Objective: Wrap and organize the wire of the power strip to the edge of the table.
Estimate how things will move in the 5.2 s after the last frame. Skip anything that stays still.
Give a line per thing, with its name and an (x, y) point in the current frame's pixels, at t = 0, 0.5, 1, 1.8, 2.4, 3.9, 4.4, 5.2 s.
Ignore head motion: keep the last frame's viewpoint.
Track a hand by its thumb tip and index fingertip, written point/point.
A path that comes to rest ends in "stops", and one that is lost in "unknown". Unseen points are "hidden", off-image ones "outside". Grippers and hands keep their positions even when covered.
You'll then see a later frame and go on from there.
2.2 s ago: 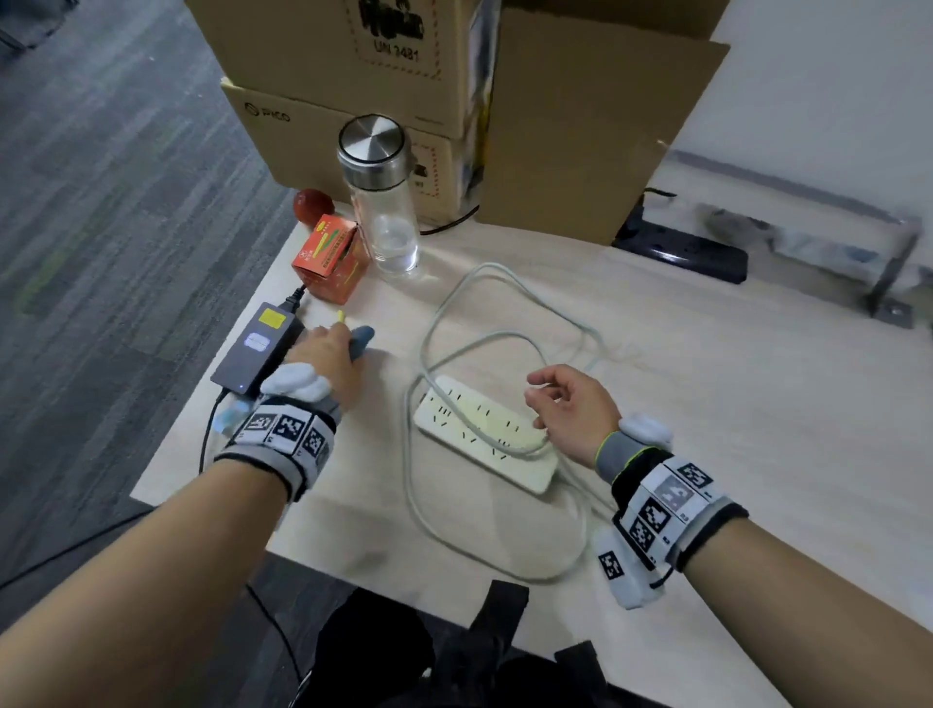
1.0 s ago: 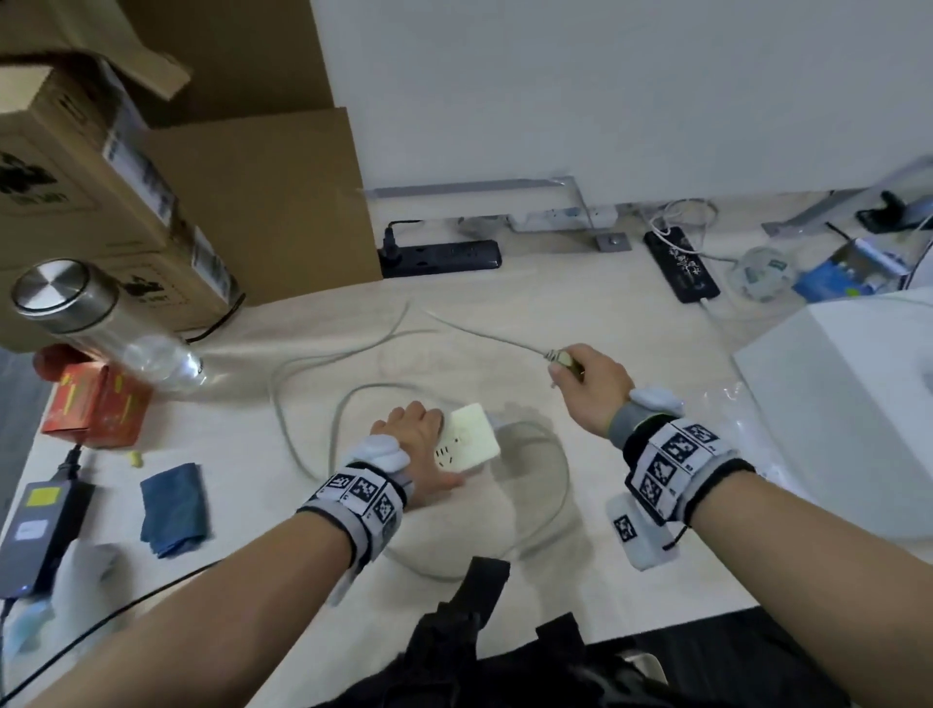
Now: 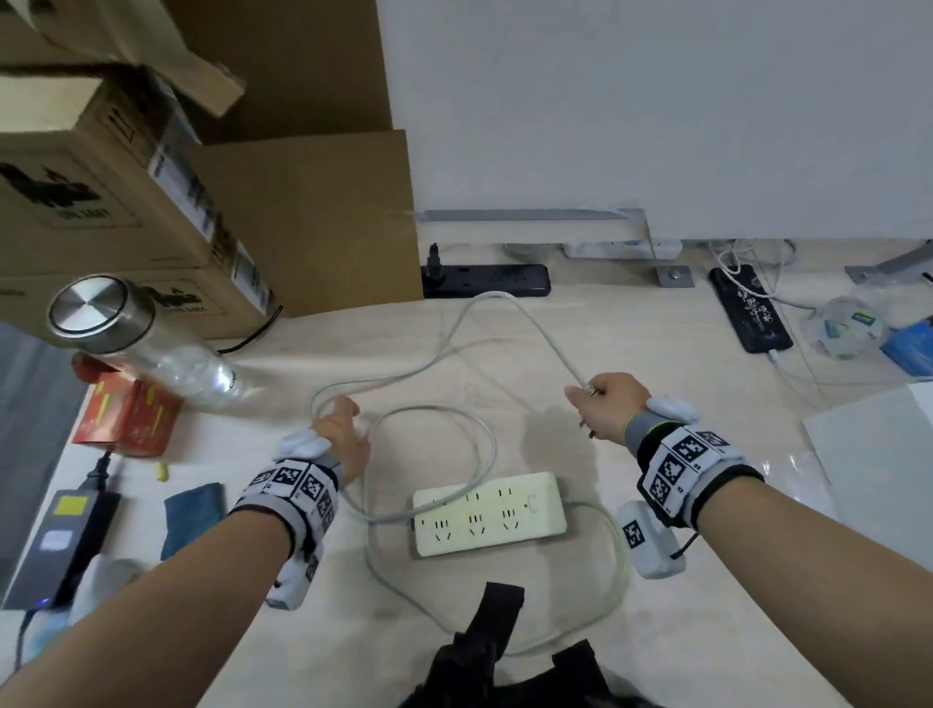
white power strip with cord: (488, 514) (487, 512) (485, 518) (488, 526) (489, 529) (467, 550) (491, 534) (736, 466)
left hand: (364, 431)/(358, 416) (364, 397)/(340, 339) (425, 355)/(407, 375) (447, 303)/(429, 298) (463, 335)/(469, 376) (506, 402)/(478, 357) (413, 385)/(393, 374) (313, 284)/(284, 274)
right hand: (565, 384)/(581, 409) (528, 360)/(509, 366) (497, 335)/(508, 315) (467, 395)/(486, 413) (421, 421)/(455, 405) (459, 324)/(437, 303) (511, 489)/(514, 422) (682, 413)/(775, 434)

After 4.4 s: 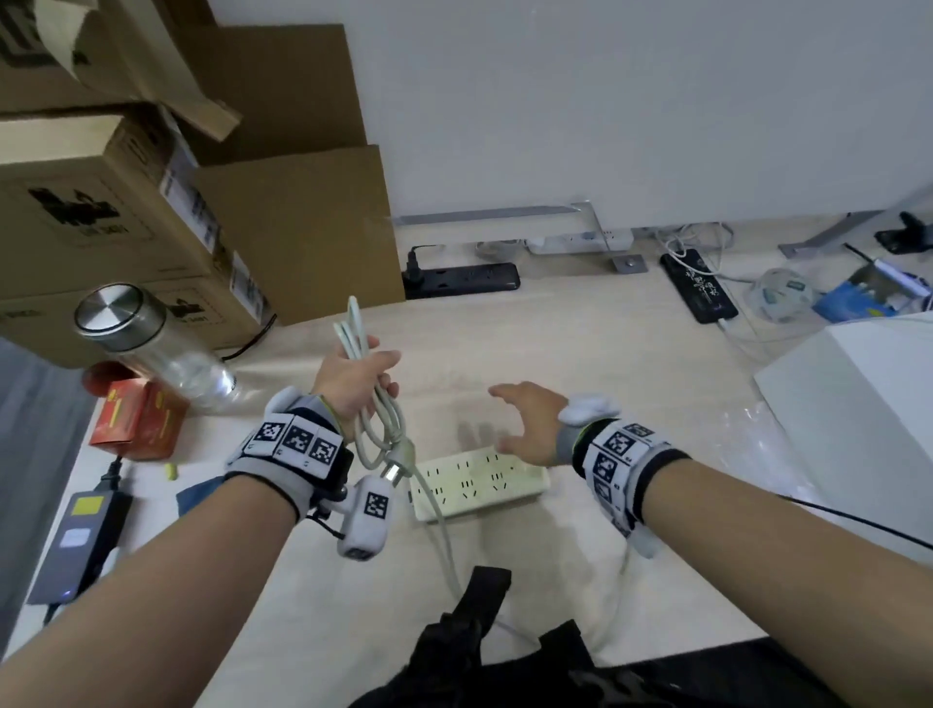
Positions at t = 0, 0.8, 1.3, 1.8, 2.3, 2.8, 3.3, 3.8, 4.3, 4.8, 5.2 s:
white power strip with cord: (478, 480) (683, 399) (642, 448) (619, 409) (686, 481) (702, 455) (695, 496) (681, 483) (683, 481) (683, 493) (682, 411)
left hand: (397, 355)/(380, 348) (304, 269)/(279, 262) (325, 278)/(301, 271) (406, 284)/(386, 271) (356, 261)/(330, 248) (452, 335)/(450, 290) (462, 415)/(487, 380) (464, 342)/(473, 309) (496, 355)/(492, 277) (455, 370)/(461, 351) (423, 360)/(439, 339)
right hand: (493, 443)/(492, 388) (642, 374)/(727, 387) (616, 488)/(639, 393) (586, 439)/(636, 410) (652, 457)/(707, 461) (516, 406)/(524, 385) (575, 376)/(566, 365) (557, 304)/(553, 299) (552, 299)/(557, 291) (542, 334)/(543, 326) (529, 349)/(529, 342)

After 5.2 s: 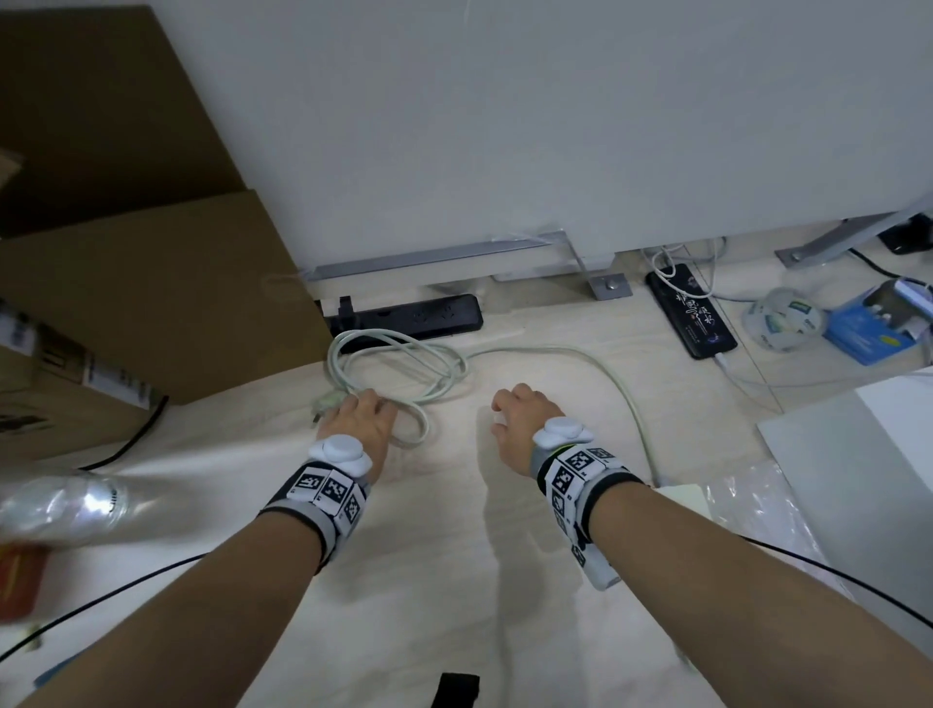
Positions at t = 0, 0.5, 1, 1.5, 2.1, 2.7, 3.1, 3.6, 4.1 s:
white power strip with cord: (688, 508) (692, 550) (697, 596) (701, 645) (710, 583) (701, 511) (693, 511) (688, 519) (697, 517)
left hand: (367, 445)/(386, 413) (423, 426)/(404, 347) (430, 407)/(377, 342) (491, 457)/(483, 394) (639, 555)/(623, 501) (524, 447)/(503, 403) (473, 377)/(470, 372) (500, 356)/(498, 346) (645, 477)/(637, 452)
right hand: (497, 422)/(498, 408) (415, 427)/(436, 329) (427, 378)/(427, 344) (553, 428)/(558, 392) (654, 514)/(681, 485) (661, 455)/(690, 437) (659, 456)/(686, 439) (652, 461)/(678, 434) (767, 497)/(769, 501)

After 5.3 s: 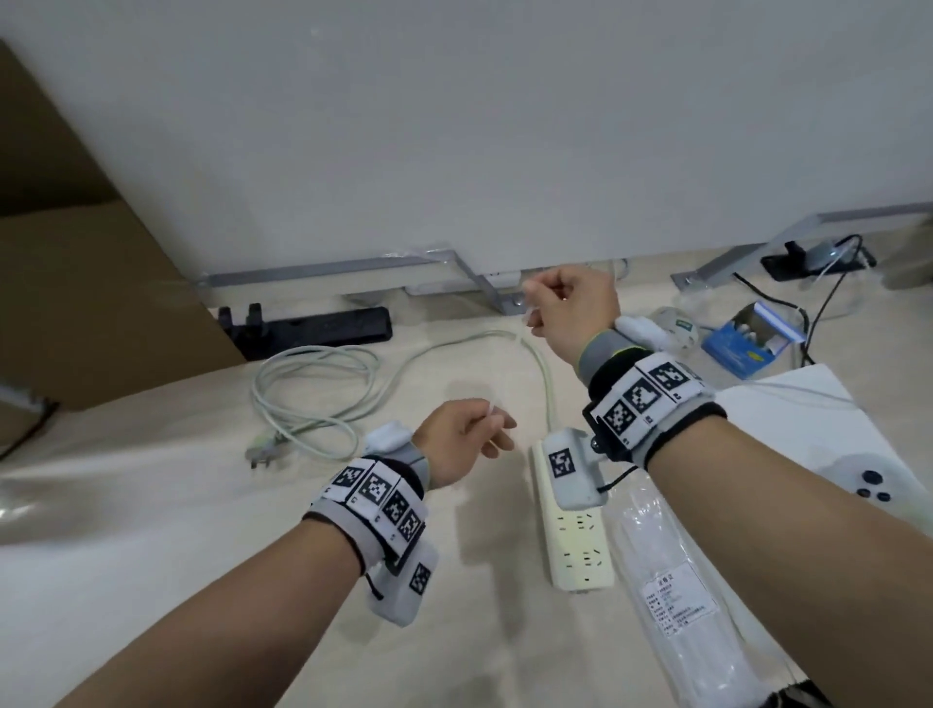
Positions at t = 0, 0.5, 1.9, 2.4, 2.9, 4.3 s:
left hand: (497, 415)/(510, 425) (471, 353)/(478, 365) (474, 320)/(457, 313) (471, 339)/(451, 324) (473, 311)/(476, 309) (491, 325)/(495, 318)
right hand: (530, 282)/(527, 293) (503, 348)/(496, 325) (523, 281)/(522, 292) (514, 292)/(511, 290) (502, 298)/(492, 293) (505, 312)/(511, 291)

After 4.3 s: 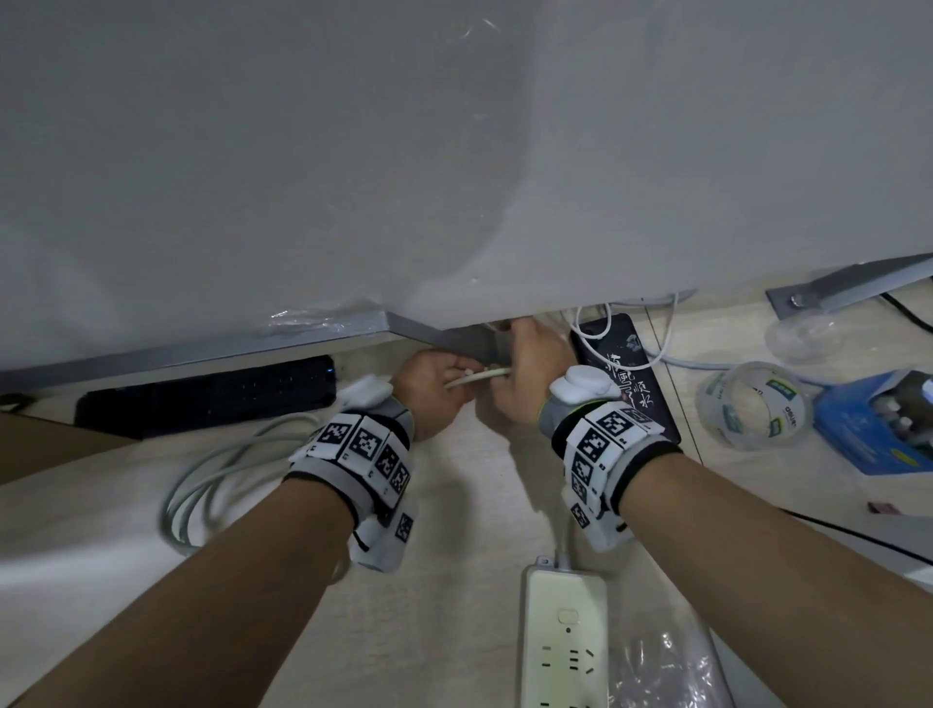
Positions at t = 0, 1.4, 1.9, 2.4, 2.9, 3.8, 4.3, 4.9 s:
white power strip with cord: (564, 660) (563, 663) (563, 662) (562, 639) (561, 636) (565, 652) stops
left hand: (472, 388)/(480, 374) (466, 375)/(487, 377) (478, 379)/(480, 400) (462, 389)/(450, 387) (455, 375)/(457, 364) (484, 376)/(494, 382) (487, 384)/(493, 386) (485, 385)/(492, 386)
right hand: (493, 371)/(505, 334) (484, 376)/(499, 363) (497, 357)/(505, 350) (508, 339)/(524, 328) (507, 367)/(500, 329) (490, 345)/(501, 367) (494, 352)/(495, 363) (489, 354)/(495, 373)

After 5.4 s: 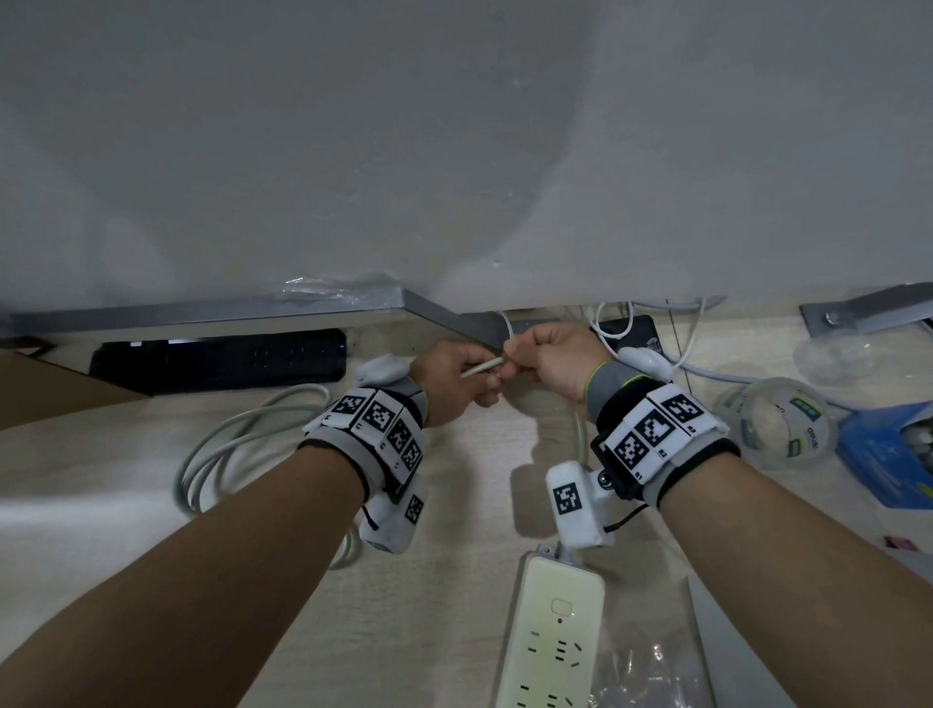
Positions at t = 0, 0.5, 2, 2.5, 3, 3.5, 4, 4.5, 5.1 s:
white zip tie: (509, 327) (512, 326) (512, 325) (507, 332) (501, 334) (500, 331) (496, 338) (490, 341) (531, 335)
left hand: (495, 377)/(503, 376) (495, 375)/(505, 375) (498, 373)/(506, 371) (493, 373)/(504, 370) (492, 373)/(503, 383) (496, 369)/(497, 381) (484, 366)/(486, 387) (463, 335)/(445, 374) (464, 336)/(437, 369)
right hand: (500, 346)/(504, 362) (508, 340)/(508, 359) (505, 338)/(504, 353) (505, 344)/(499, 356) (494, 364)/(503, 369) (526, 366)/(515, 373) (509, 391)/(495, 392) (482, 400)/(487, 397) (571, 343)/(578, 355)

